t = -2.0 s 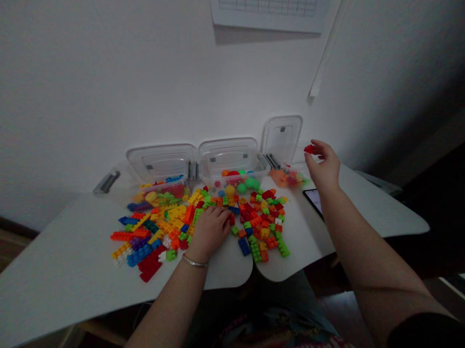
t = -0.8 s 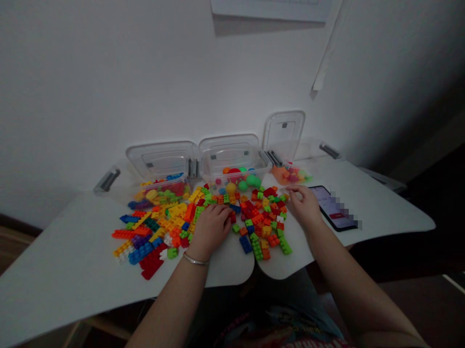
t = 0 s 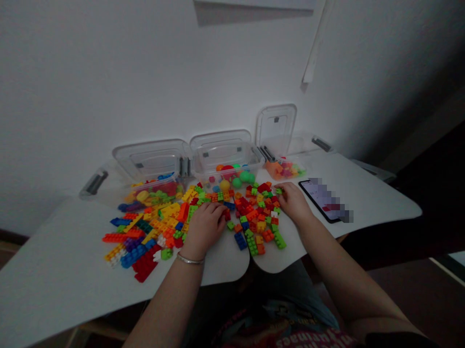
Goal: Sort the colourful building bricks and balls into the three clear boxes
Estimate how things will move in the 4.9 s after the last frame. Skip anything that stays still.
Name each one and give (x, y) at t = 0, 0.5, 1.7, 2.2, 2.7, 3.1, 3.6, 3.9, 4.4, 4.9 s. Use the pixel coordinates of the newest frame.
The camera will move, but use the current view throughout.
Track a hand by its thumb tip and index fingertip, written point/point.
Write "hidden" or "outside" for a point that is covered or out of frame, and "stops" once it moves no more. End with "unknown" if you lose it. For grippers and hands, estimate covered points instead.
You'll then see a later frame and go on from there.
small green brick: (278, 191) (280, 189) (293, 150) hidden hidden hidden hidden hidden hidden hidden
small yellow brick: (279, 195) (279, 195) (279, 195) (279, 195) (281, 197) (275, 189) (289, 174) (301, 140) (288, 148) hidden
right hand: (280, 196)/(273, 188) (279, 193)/(277, 186) (294, 150)/(299, 146) (291, 184)/(291, 178) (278, 200)/(273, 197) (276, 194)/(280, 195) (286, 179)/(292, 170) (297, 146)/(300, 138) (286, 150)/(289, 143) (287, 167)/(286, 160)

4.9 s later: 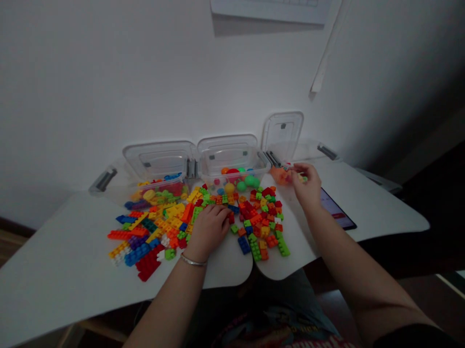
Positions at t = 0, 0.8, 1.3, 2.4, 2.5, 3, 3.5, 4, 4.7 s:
small orange brick: hidden (280, 193) (283, 196) (312, 148) (309, 144) hidden hidden hidden hidden
right hand: (293, 172)/(292, 166) (283, 195)/(279, 192) (277, 194)/(277, 192) (308, 150)/(314, 143) (306, 146)/(312, 139) (296, 154)/(297, 149) (287, 185)/(285, 183) (277, 199)/(272, 198) (281, 197)/(277, 192)

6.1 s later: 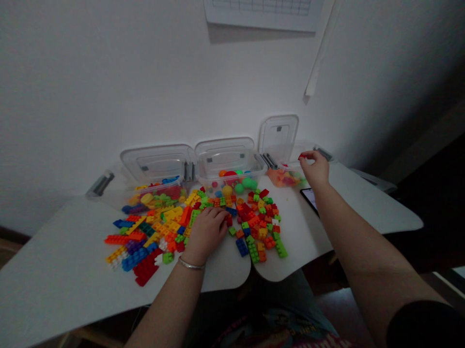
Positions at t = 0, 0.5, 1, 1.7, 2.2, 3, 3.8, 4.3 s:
small green brick: hidden hidden (270, 198) (274, 195) (279, 193) (303, 151) hidden hidden
right hand: (300, 158)/(301, 155) (286, 178)/(284, 177) (275, 199)/(270, 197) (272, 197)/(269, 195) (274, 194)/(272, 194) (300, 152)/(304, 149) (304, 159)/(303, 157) (267, 198)/(260, 194)

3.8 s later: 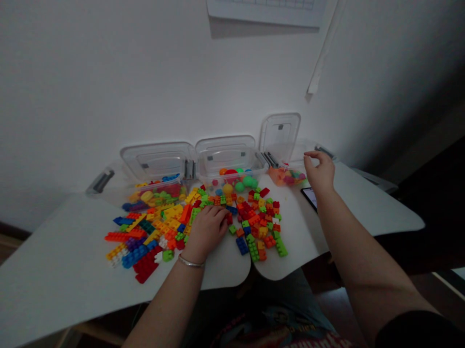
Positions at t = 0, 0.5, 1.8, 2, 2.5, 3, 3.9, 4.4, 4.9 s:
long red brick: (264, 192) (264, 192) (284, 182) (300, 161) (294, 153) hidden hidden hidden hidden
right hand: (306, 158)/(304, 156) (268, 197)/(261, 192) (283, 188)/(284, 180) (299, 169)/(301, 161) (296, 154)/(299, 151) (300, 161)/(297, 154) (270, 201)/(265, 199) (278, 202)/(269, 201) (281, 206)/(268, 200)

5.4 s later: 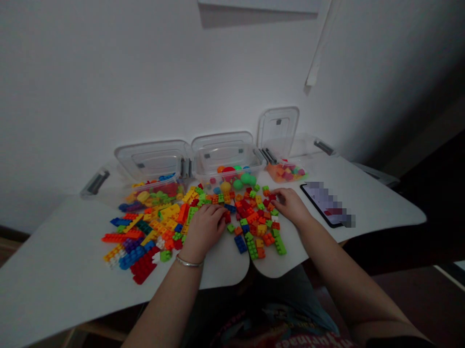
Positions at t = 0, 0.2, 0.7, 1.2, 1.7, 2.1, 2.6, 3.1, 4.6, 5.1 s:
small red brick: (272, 197) (276, 194) (308, 154) (289, 156) hidden hidden hidden hidden hidden hidden
right hand: (272, 201)/(270, 196) (274, 198)/(273, 192) (308, 156)/(309, 153) (289, 156)/(290, 155) (292, 161)/(288, 160) (269, 194)/(259, 192) (275, 197)/(267, 190) (275, 197)/(268, 190) (292, 155)/(287, 151) (269, 197)/(263, 194)

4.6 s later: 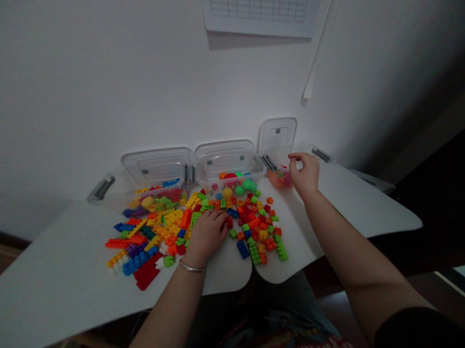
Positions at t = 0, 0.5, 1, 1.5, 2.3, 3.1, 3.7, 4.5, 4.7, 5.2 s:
small orange brick: (270, 201) (272, 202) (274, 204) (279, 195) (296, 152) hidden hidden hidden hidden hidden
bunch of colourful bricks: (262, 225) (262, 225) (262, 225) (262, 225) (262, 225) (262, 225) (257, 214) (257, 209) stops
right hand: (292, 162)/(287, 159) (270, 202)/(264, 200) (273, 200)/(269, 198) (274, 195)/(273, 194) (293, 155)/(292, 151) (275, 203)/(272, 199) (263, 222)/(256, 211) (271, 204)/(270, 201) (272, 201)/(271, 200) (271, 198)/(270, 200)

